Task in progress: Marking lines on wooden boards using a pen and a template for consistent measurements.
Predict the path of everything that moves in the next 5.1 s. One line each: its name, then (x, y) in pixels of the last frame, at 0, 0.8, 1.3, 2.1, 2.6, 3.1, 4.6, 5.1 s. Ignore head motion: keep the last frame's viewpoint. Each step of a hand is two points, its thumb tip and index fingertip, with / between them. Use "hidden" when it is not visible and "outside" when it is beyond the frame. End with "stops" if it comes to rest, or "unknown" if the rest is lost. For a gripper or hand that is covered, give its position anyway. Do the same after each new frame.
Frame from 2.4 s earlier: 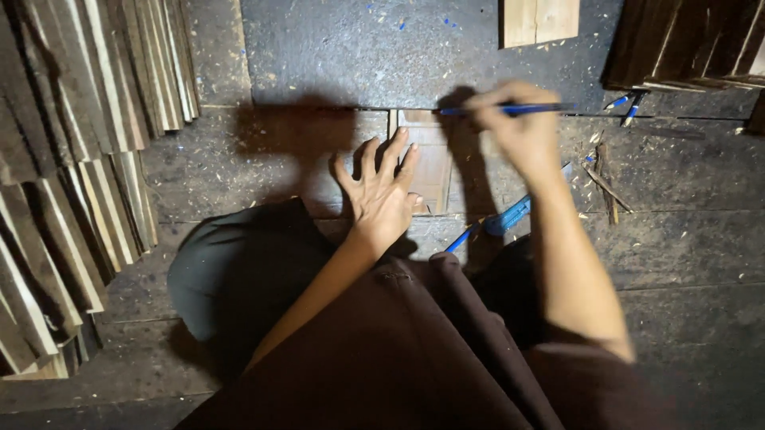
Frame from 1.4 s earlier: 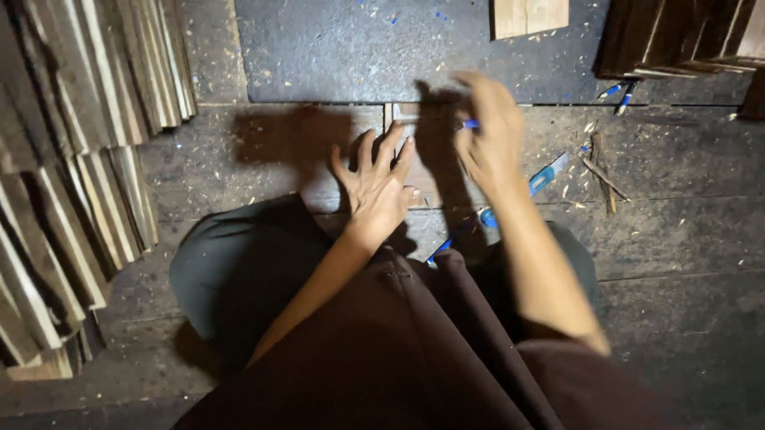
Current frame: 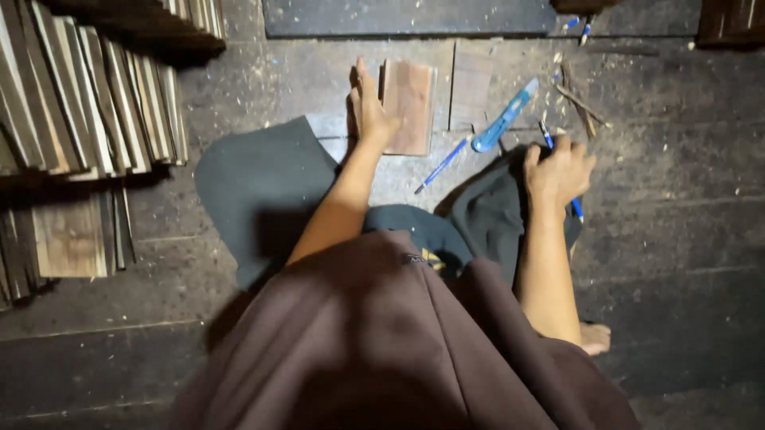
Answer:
reddish-brown wooden board: (408, 107) (92, 252) (90, 232) (76, 236) stops
blue pen with black end: (561, 171) hidden hidden (757, 183) (654, 198) (654, 266) (584, 169) (448, 114)
left hand: (406, 119)/(359, 62) (48, 268)/(27, 253) (146, 226)/(70, 213) (218, 232)/(179, 209) (496, 262)/(523, 226) (535, 243)/(550, 237) (389, 212)/(392, 182) unknown

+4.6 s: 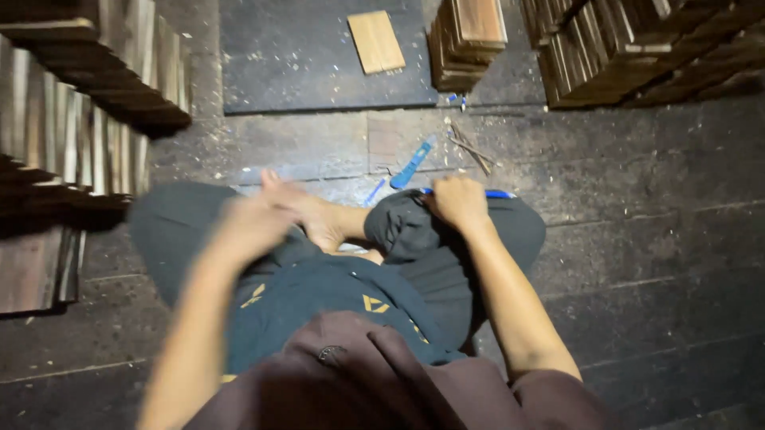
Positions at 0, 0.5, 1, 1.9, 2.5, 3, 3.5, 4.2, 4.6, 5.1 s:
wooden board with dark streak: (479, 19) (479, 19) (479, 19) outside (478, 13) (367, 69) (299, 146) (307, 144) (327, 132) (327, 128)
thin notched brown template: (384, 142) (384, 142) (384, 142) (384, 142) (384, 142) (384, 142) (384, 142) (384, 137) (389, 136) (354, 148)
blue pen with black end: (470, 193) (368, 171) (375, 153) (492, 61) (467, 111) (378, 164) (340, 188) (397, 170) (403, 154) (369, 169)
right hand: (425, 200)/(437, 192) (348, 175)/(354, 170) (362, 154)/(367, 150) (451, 37)/(497, 24) (524, 48)/(481, 56) (427, 109)/(374, 112) (315, 195)/(327, 173) (368, 168)/(390, 147) (374, 157)/(404, 142) (345, 174)/(370, 151)

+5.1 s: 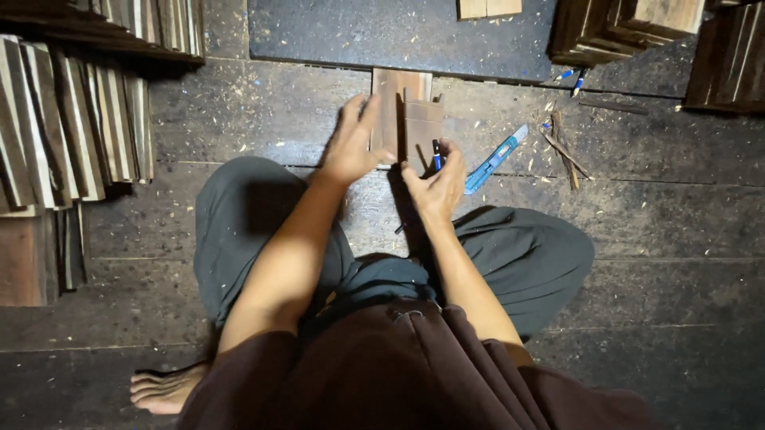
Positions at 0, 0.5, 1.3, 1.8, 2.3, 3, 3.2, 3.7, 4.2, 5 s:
thin notched brown template: (423, 135) (401, 120) stops
blue pen with black end: (438, 167) (430, 175) (425, 174) (489, 160) (476, 170) (488, 180) (481, 179) (489, 167) (451, 117) (447, 118)
left hand: (390, 161)/(376, 96) (381, 155)/(377, 109) (394, 161)/(381, 103) (400, 161)/(396, 117) (400, 160)/(397, 117) (400, 159)/(397, 116) (399, 158)/(396, 116) (402, 158)/(403, 118) stops
right hand: (405, 168)/(443, 143) (395, 162)/(426, 140) (404, 156)/(418, 141) (479, 145)/(474, 145) (487, 154)/(475, 157) (519, 153)/(490, 154) (519, 159)/(487, 158) (528, 158)/(490, 151) (450, 108)/(450, 103) (437, 110)/(440, 116)

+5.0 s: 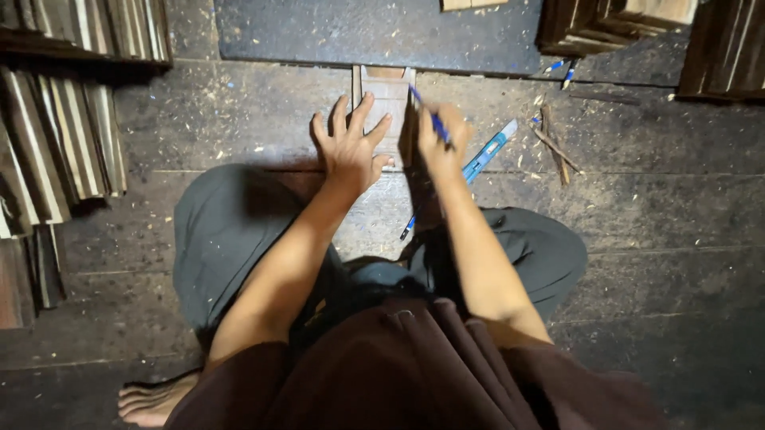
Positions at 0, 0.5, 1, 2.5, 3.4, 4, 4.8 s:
blue pen with black end: (432, 117) (436, 173) (434, 179) (360, 125) (355, 134) (390, 127) (441, 116)
left hand: (387, 160)/(388, 120) (387, 161)/(388, 120) (385, 159)/(388, 120) (378, 90)/(377, 10) (367, 83)/outside (373, 83)/outside (380, 124)/(380, 106)
right hand: (421, 109)/(424, 115) (428, 158)/(425, 161) (422, 167)/(425, 177) (357, 143)/(357, 130) (359, 126)/(357, 106) (363, 130)/(358, 110) (425, 104)/(434, 103)

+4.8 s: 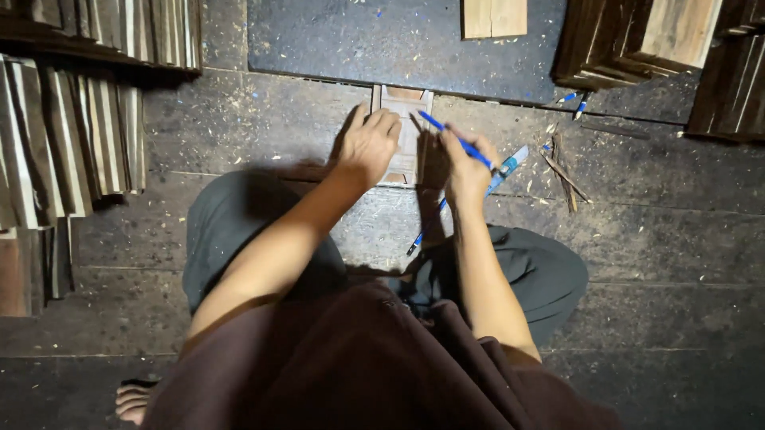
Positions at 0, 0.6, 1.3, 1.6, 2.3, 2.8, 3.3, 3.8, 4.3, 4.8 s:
blue pen with black end: (458, 141) (430, 104) (434, 64) (473, 87) (436, 66) (444, 151) (374, 159) (374, 206) (432, 213) (406, 219)
left hand: (396, 143)/(398, 126) (393, 171)/(398, 125) (382, 145)/(398, 120) (402, 171)/(398, 122) (390, 156)/(398, 122) (383, 138)/(390, 128) (389, 96)/(429, 50) (385, 92)/(424, 54) (378, 117)/(384, 123) (385, 165)/(387, 109)
right hand: (443, 129)/(451, 128) (413, 94)/(418, 93) (433, 82)/(425, 80) (447, 84)/(451, 86) (418, 78)/(426, 74) (427, 130)/(424, 135) (372, 150)/(371, 140) (375, 203)/(373, 190) (423, 206)/(424, 206) (396, 211)/(394, 204)

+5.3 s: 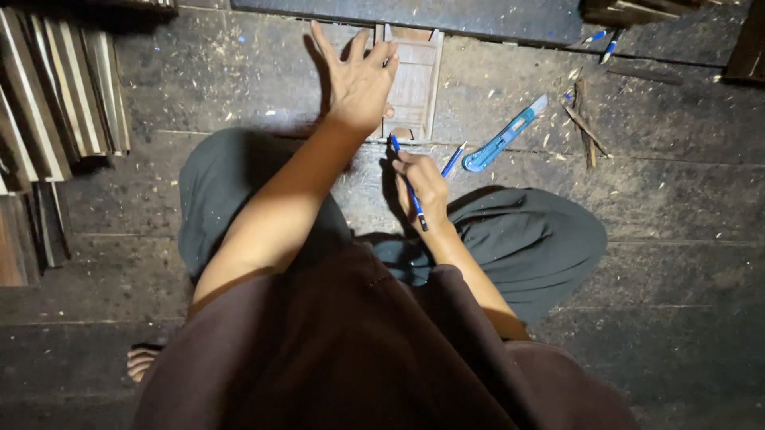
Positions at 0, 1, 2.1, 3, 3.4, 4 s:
blue pen with black end: (409, 182) (410, 187) (477, 61) (439, 176) (380, 134) (374, 177)
left hand: (383, 118)/(392, 52) (377, 109)/(395, 60) (365, 105)/(396, 52) (374, 97)/(392, 67) (386, 44)/(397, 25) (385, 31)/outside
right hand: (400, 174)/(399, 167) (397, 168)/(393, 171) (464, 48)/(461, 67) (421, 169)/(419, 170) (373, 125)/(377, 117) (378, 178)/(380, 159)

